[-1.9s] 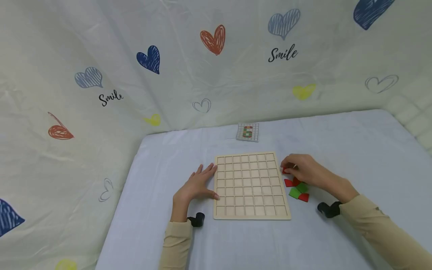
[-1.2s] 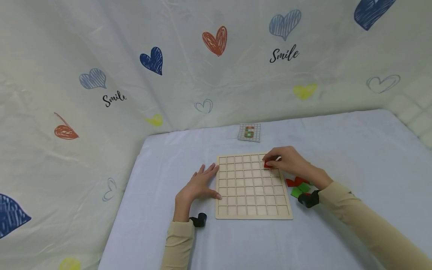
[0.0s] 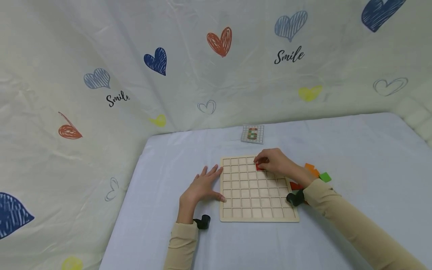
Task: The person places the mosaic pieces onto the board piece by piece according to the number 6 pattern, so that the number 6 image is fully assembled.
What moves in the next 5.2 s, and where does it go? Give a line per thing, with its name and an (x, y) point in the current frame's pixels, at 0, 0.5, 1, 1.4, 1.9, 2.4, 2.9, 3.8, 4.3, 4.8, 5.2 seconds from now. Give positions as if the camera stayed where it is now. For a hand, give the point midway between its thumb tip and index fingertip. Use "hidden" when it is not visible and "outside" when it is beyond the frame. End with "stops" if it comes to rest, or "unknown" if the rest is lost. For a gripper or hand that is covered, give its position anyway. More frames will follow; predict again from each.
orange square tile: (309, 167) (309, 167) (309, 167) (309, 167) (309, 167) (308, 165) (298, 164) (281, 161) (271, 162) (260, 164) (253, 165)
right hand: (263, 165) (276, 163) (295, 167) (305, 170) (311, 170) (311, 168) (306, 167) (289, 161) (279, 163) (267, 165) (260, 166)

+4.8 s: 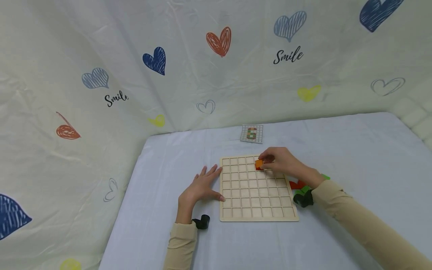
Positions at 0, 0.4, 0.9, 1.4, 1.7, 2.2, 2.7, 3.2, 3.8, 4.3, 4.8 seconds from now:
orange square tile: (259, 164) (253, 165) stops
right hand: (266, 164) (259, 166) (258, 168) (263, 165) (272, 165) (288, 166) (302, 169) (307, 178) (306, 184) (307, 185) (301, 180)

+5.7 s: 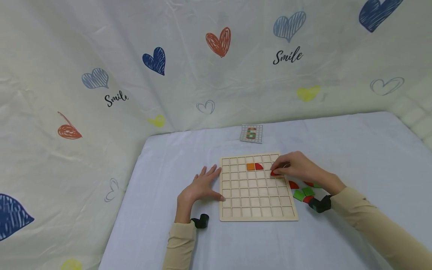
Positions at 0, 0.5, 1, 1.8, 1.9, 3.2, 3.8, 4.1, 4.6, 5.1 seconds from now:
red quarter-circle tile: (274, 173) (261, 170) (250, 168) (242, 168) stops
right hand: (279, 173) (266, 170) (254, 166) (245, 168) (245, 168) (269, 167) (289, 170) (299, 171) (308, 174) (306, 176)

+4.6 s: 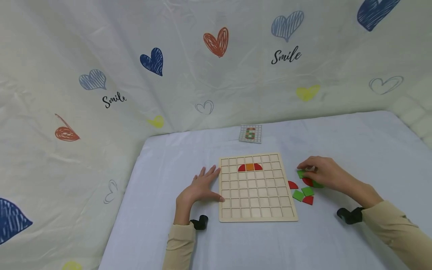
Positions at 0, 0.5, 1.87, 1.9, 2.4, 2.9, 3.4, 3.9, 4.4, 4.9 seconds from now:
green square tile: (301, 174) (301, 173) (284, 171) (284, 171) (272, 171) (262, 171) (254, 172) (247, 173) (241, 175) (241, 175)
right hand: (307, 174) (305, 176) (291, 171) (290, 171) (278, 172) (269, 172) (261, 172) (252, 174) (247, 176) (248, 177)

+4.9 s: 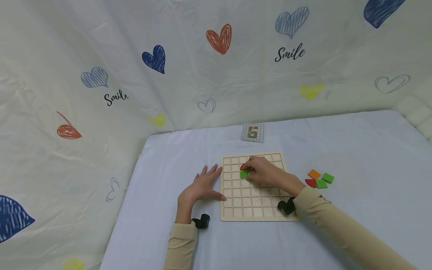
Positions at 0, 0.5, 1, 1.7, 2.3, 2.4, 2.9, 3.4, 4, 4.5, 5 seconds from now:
right hand: (250, 176) (260, 174) (274, 174) (299, 173) (315, 175) (316, 175) (317, 176) (317, 176) (319, 176) (315, 176) (312, 174)

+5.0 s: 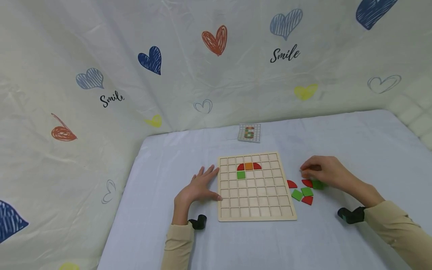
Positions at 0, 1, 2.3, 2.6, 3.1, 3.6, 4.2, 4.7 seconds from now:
orange square tile: (304, 174) (292, 172) (257, 177) (250, 180) (242, 182) stops
right hand: (308, 174) (297, 174) (263, 178) (255, 182) (247, 185) (246, 185) (257, 183) (277, 181)

